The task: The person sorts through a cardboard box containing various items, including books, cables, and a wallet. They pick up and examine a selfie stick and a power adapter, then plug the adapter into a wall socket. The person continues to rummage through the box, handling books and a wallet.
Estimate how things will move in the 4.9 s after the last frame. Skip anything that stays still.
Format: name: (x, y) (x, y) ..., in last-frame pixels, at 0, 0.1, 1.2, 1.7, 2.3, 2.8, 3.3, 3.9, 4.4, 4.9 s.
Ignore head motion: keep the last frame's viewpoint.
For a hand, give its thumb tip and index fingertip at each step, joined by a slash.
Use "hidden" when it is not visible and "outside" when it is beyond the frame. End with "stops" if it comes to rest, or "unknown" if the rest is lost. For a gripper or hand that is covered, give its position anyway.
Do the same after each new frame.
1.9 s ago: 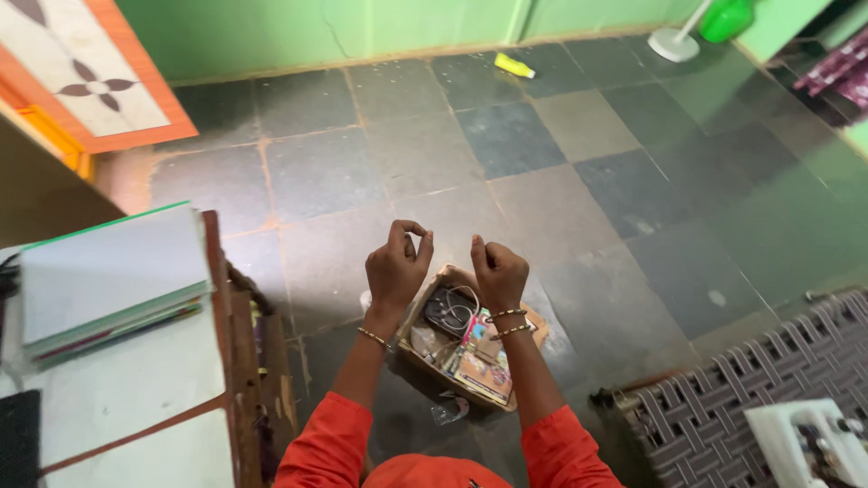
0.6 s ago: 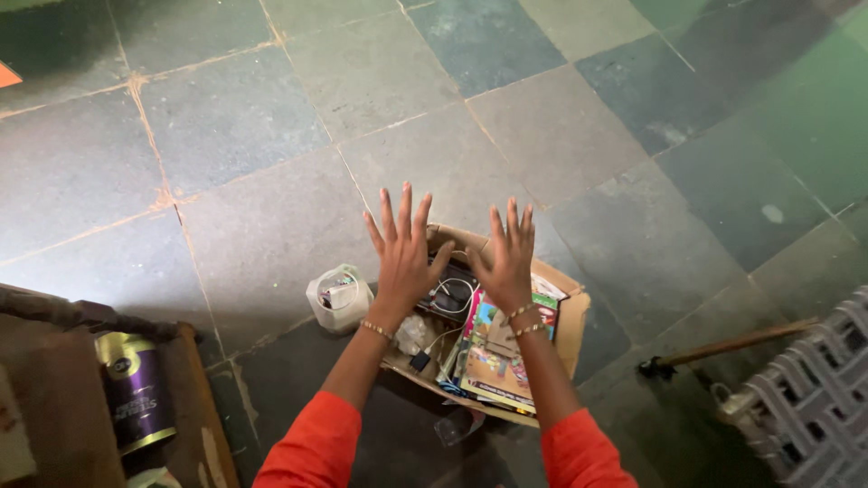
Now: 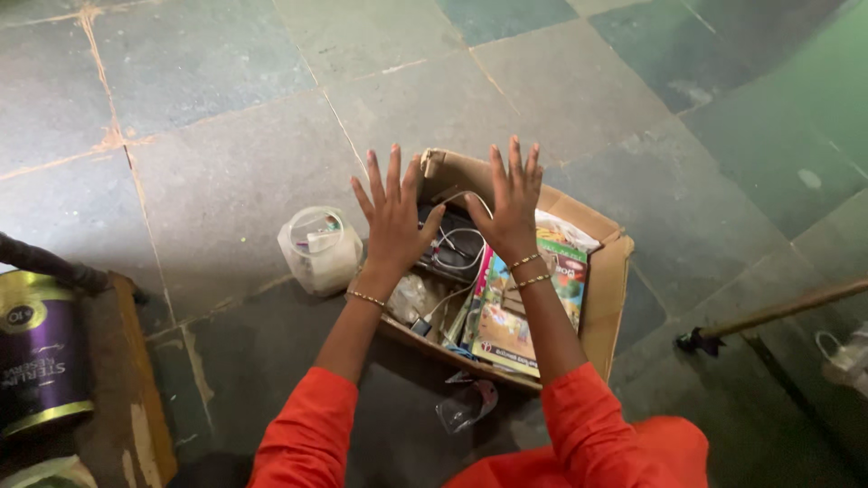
black power adapter with white cable: (420, 327) (420, 327) (420, 327) (420, 327) (420, 327) (421, 320) (422, 315) (443, 257) (405, 229) (378, 243)
left hand: (443, 206)/(413, 156) (440, 221)/(410, 172) (408, 261)/(397, 227) (415, 268)/(404, 233) (417, 266)/(404, 236) (412, 267)/(400, 237) (403, 262)/(390, 232) (444, 281)/(424, 260) (398, 234)/(405, 232) (360, 238)/(364, 235)
right hand: (467, 196)/(494, 147) (474, 206)/(501, 159) (470, 281)/(483, 244) (473, 278)/(478, 248) (440, 305)/(429, 298) (426, 342)/(426, 343) (427, 338)/(411, 309) (436, 278)/(450, 246) (441, 294)/(442, 272) (578, 251)/(581, 249)

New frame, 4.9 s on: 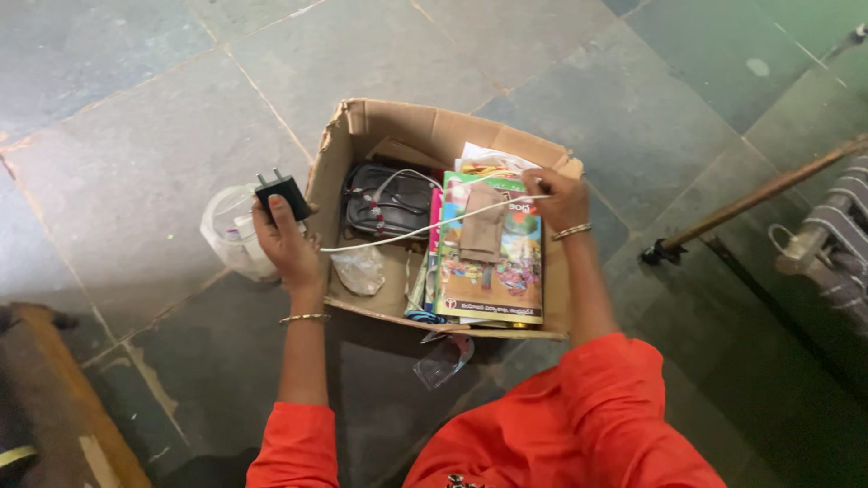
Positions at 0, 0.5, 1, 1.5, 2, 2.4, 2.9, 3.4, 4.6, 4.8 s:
black power adapter with white cable: (283, 199) (325, 194) (468, 217) (484, 246) (343, 215) (292, 203) (356, 178) (451, 218) (429, 231) (429, 212)
left hand: (271, 198)/(279, 194) (318, 197)/(321, 194) (474, 223)/(472, 206) (476, 246)/(483, 230) (315, 210)/(331, 213) (267, 207)/(278, 199) (342, 183)/(335, 159) (451, 224)/(457, 212) (438, 223)/(442, 244) (411, 186)/(439, 218)
right hand: (526, 179)/(529, 176) (556, 177)/(562, 173) (478, 189)/(485, 179) (483, 188)/(490, 183) (503, 191)/(507, 186) (542, 182)/(547, 176) (476, 235)/(475, 226) (454, 235)/(456, 226) (473, 204)/(446, 210) (490, 195)/(456, 198)

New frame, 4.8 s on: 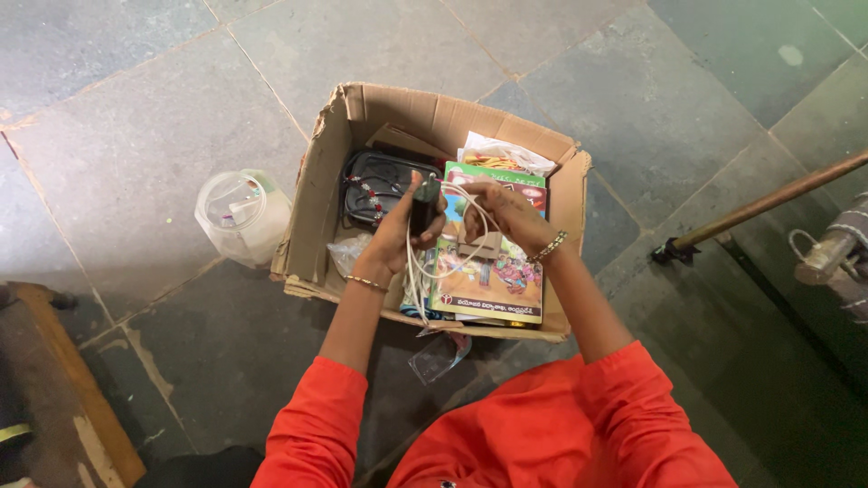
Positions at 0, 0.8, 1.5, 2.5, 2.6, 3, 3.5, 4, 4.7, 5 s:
black power adapter with white cable: (426, 206) (471, 205) (500, 180) (444, 168) (445, 166) (453, 162) (461, 165) (482, 160) (455, 173) (423, 167)
left hand: (411, 177)/(440, 211) (464, 244)/(461, 208) (392, 214)/(384, 191) (328, 206)/(321, 184) (335, 217)/(312, 192) (276, 216)/(288, 191) (382, 196)/(353, 157) (425, 210)/(371, 165) (458, 196)/(448, 146) (435, 183)/(410, 151)
right hand: (494, 189)/(459, 190) (474, 200)/(469, 187) (511, 174)/(503, 169) (460, 167)/(446, 149) (460, 165)/(448, 147) (464, 161)/(461, 154) (461, 169)/(465, 153) (499, 159)/(478, 151) (464, 169)/(460, 151) (469, 159)/(443, 154)

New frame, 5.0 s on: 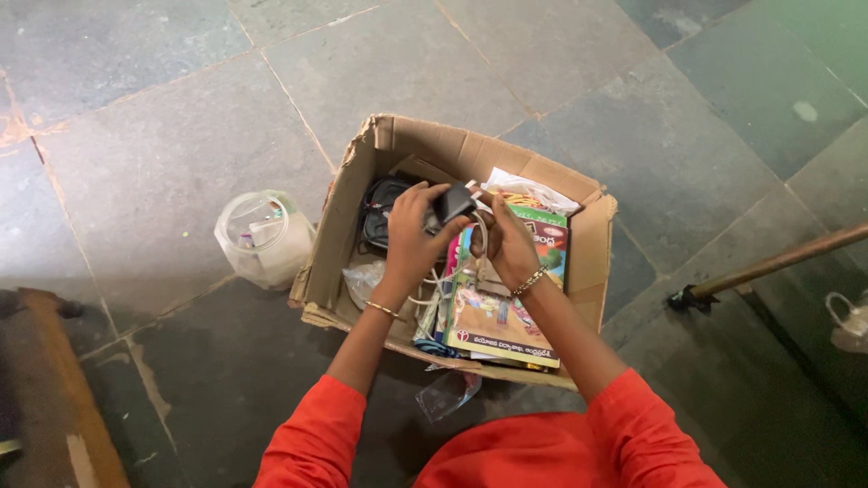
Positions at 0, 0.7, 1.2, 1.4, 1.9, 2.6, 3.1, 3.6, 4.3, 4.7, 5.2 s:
black power adapter with white cable: (453, 205) (330, 188) (251, 95) (242, 24) hidden hidden hidden hidden hidden hidden hidden
left hand: (465, 222)/(443, 189) (294, 189)/(351, 169) (184, 81)/(256, 70) outside unknown
right hand: (499, 200)/(472, 193) (440, 178)/(434, 162) (475, 115)/(469, 99) (517, 73)/(506, 59) outside unknown

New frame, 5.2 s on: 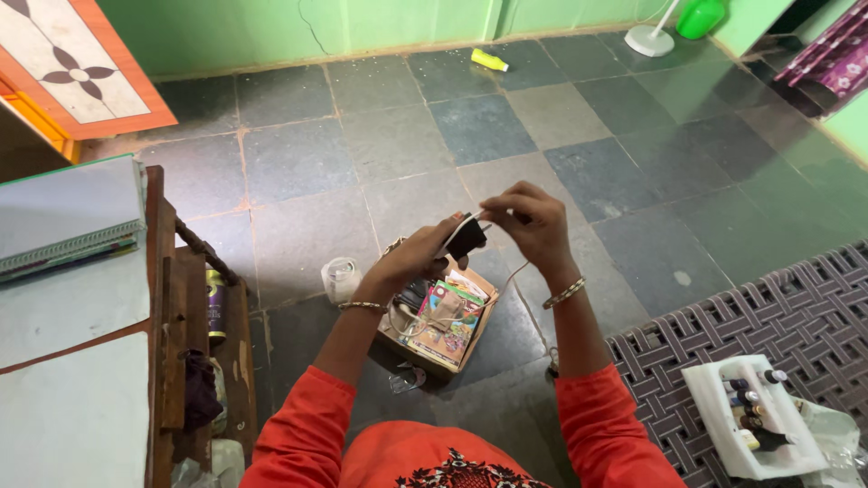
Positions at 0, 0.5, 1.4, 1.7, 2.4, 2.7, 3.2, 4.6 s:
black power adapter with white cable: (465, 239) (413, 191) (305, 166) (334, 171) (380, 183) (360, 179) (307, 167) (376, 230)
left hand: (454, 213)/(474, 248) (389, 173)/(440, 188) (280, 171)/(320, 148) (313, 176)/(349, 150) (350, 181)/(398, 167) (336, 175)/(376, 162) (284, 165)/(322, 148) (378, 229)/(395, 246)
right hand: (484, 214)/(486, 201) (456, 229)/(452, 211) (487, 221)/(487, 211) (443, 242)/(440, 230) (431, 250)/(428, 236) (435, 262)/(431, 248) (501, 243)/(499, 233) (353, 194)/(342, 173)

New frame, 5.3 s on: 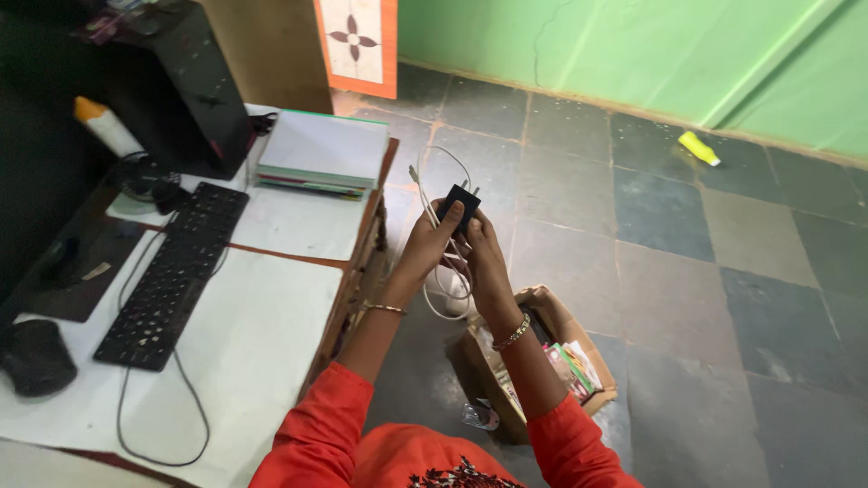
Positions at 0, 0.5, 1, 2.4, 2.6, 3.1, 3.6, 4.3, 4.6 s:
black power adapter with white cable: (458, 207) (370, 186) (304, 169) (247, 82) (258, 79) (212, 78) (172, 35) outside outside
left hand: (457, 204)/(463, 209) (363, 182)/(370, 178) (291, 170)/(310, 168) (210, 94)/(217, 87) (209, 98)/(207, 91) (206, 84)/(209, 85) (149, 62)/(141, 52) (80, 66)/(54, 46) (101, 95)/(57, 54)
right hand: (475, 223)/(467, 206) (370, 206)/(384, 184) (299, 194)/(321, 157) (247, 107)/(258, 72) (255, 100)/(265, 68) (219, 90)/(221, 75) (169, 34)/(166, 25) outside outside

